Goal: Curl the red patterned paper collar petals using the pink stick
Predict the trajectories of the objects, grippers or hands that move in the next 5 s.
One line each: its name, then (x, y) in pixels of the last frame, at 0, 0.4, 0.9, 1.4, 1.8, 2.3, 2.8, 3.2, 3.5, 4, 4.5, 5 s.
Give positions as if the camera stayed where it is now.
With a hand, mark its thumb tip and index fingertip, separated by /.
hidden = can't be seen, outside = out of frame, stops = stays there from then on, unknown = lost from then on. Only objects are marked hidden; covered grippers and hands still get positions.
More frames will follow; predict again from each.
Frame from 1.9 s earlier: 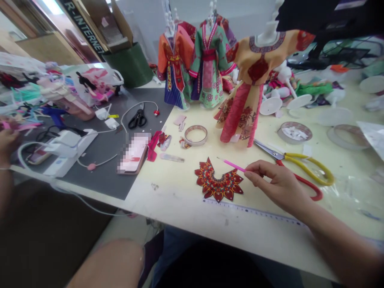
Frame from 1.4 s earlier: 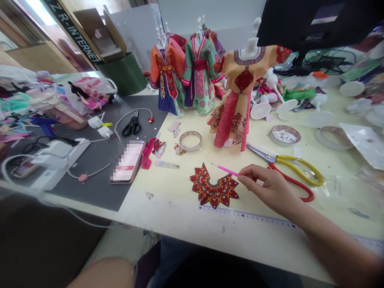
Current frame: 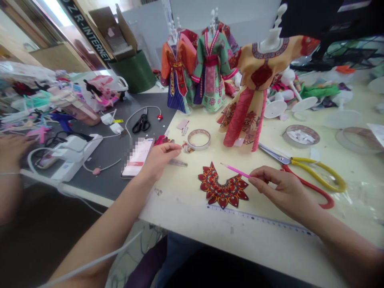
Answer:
pink stick: (236, 170) (236, 171) (235, 172) (233, 174) (233, 175) (233, 176) (232, 176) (234, 174) (234, 173) (236, 172) (232, 179) (236, 203)
left hand: (182, 150)/(182, 149) (205, 157)/(203, 157) (214, 166)/(212, 167) (216, 167)/(213, 170) (216, 169)/(213, 170) (216, 168)/(214, 170) (215, 167)/(213, 168) (207, 185)/(211, 181) (199, 180)/(204, 176) (228, 218)/(230, 196) (214, 218)/(219, 205) (212, 218)/(213, 212)
right hand: (249, 179)/(249, 182) (249, 179)/(249, 182) (248, 181)/(248, 183) (246, 182)/(246, 185) (247, 183)/(246, 185) (247, 184)/(245, 186) (247, 183)/(246, 187) (248, 182)/(246, 185) (248, 181)/(248, 184) (250, 180)/(249, 182) (248, 183)/(246, 187) (253, 207)/(249, 206)

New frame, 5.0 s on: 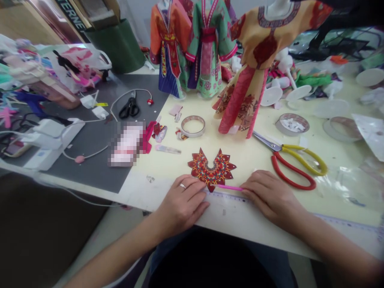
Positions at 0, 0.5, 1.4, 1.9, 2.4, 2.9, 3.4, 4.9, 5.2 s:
pink stick: (229, 188) (230, 189) (229, 191) (230, 191) (230, 191) (230, 192) (230, 191) (232, 188) (235, 182)
left hand: (206, 203)/(207, 197) (206, 204)/(207, 198) (207, 209)/(210, 201) (207, 209)/(210, 200) (207, 209)/(211, 200) (207, 208)/(211, 200) (207, 209)/(210, 200) (208, 213)/(213, 204) (206, 213)/(211, 202)
right hand: (245, 191)/(241, 190) (246, 192)/(241, 192) (245, 194)/(241, 193) (247, 195)/(241, 193) (248, 194)/(243, 193) (248, 194)/(242, 194) (248, 193)/(243, 194) (248, 188)/(245, 189) (250, 185)/(248, 185)

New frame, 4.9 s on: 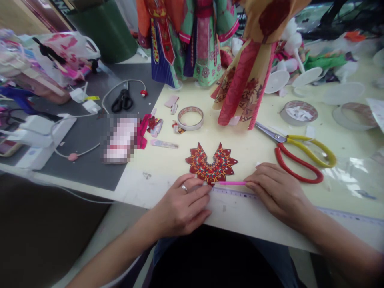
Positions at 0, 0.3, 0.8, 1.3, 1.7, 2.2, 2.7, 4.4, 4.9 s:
pink stick: (232, 183) (235, 177) (236, 176) (236, 174) (238, 171) (245, 160) (219, 142) hidden (187, 92)
left hand: (207, 210)/(212, 200) (205, 210)/(211, 199) (203, 211)/(213, 195) (205, 212)/(216, 198) (206, 209)/(217, 193) (199, 188)/(206, 177) (180, 122)/(182, 124) (189, 136)/(188, 136) (188, 136)/(187, 136)
right hand: (250, 184)/(246, 184) (252, 180)/(250, 180) (255, 180)/(252, 180) (255, 179)/(251, 179) (256, 176)/(253, 175) (256, 170)/(252, 164) (233, 150)/(231, 147) unknown

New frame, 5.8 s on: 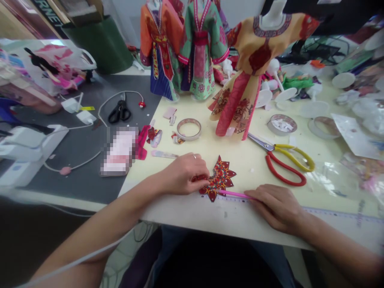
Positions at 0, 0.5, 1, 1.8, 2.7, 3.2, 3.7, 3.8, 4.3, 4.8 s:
pink stick: (234, 194) (232, 195) (232, 196) (234, 195) (238, 192) (238, 192) (239, 191) (238, 191) (249, 190) (266, 177)
left hand: (210, 182)/(206, 181) (208, 185)/(208, 189) (214, 192)/(210, 188) (214, 191)/(209, 189) (217, 191)/(210, 191) (218, 190)/(210, 190) (219, 188)/(211, 189) (218, 187)/(211, 189) (208, 181)/(216, 182) (223, 186)/(234, 189)
right hand: (255, 201)/(246, 196) (254, 203)/(245, 197) (253, 202)/(245, 197) (257, 203)/(248, 198) (261, 200)/(254, 194) (262, 200)/(254, 196) (262, 199)/(254, 194) (262, 200)/(254, 194) (275, 201)/(266, 195) (285, 192)/(286, 186)

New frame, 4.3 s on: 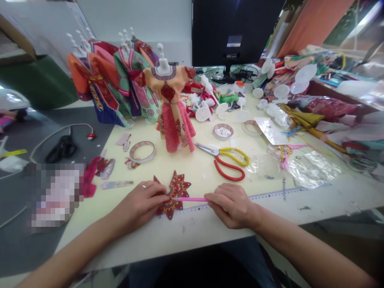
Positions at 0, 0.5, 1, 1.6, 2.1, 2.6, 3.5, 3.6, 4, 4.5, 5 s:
pink stick: (192, 199) (204, 183) (209, 173) (209, 130) (206, 136) (203, 138) (199, 139) (199, 139) (202, 137) (213, 139) (195, 179)
left hand: (160, 201)/(170, 199) (172, 202)/(183, 201) (174, 191)/(180, 182) (192, 169)/(194, 159) (187, 158)/(188, 154) (184, 152)/(186, 144) (183, 154)/(184, 147) (183, 154)/(184, 147) (182, 154)/(184, 147) (180, 154)/(180, 150) (175, 171)/(179, 168)
right hand: (213, 203)/(205, 200) (221, 191)/(217, 187) (226, 183)/(222, 178) (220, 131)/(215, 131) (216, 137)/(211, 135) (213, 139)/(208, 137) (208, 140)/(203, 137) (208, 140)/(203, 137) (212, 138)/(206, 136) (224, 136)/(219, 135) (206, 171)/(202, 171)

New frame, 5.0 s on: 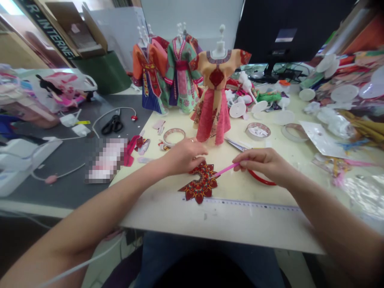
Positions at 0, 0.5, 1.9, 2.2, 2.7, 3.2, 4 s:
pink stick: (226, 170) (224, 182) (225, 186) stops
red patterned paper collar: (200, 185) (203, 179) (205, 180) (205, 180) (206, 175) stops
left hand: (205, 158)/(208, 157) (205, 188)/(207, 194) (203, 191)/(206, 195) (203, 191)/(207, 195) (210, 193)/(210, 195) stops
right hand: (240, 163)/(234, 163) (239, 178)/(232, 176) (239, 181)/(233, 181) stops

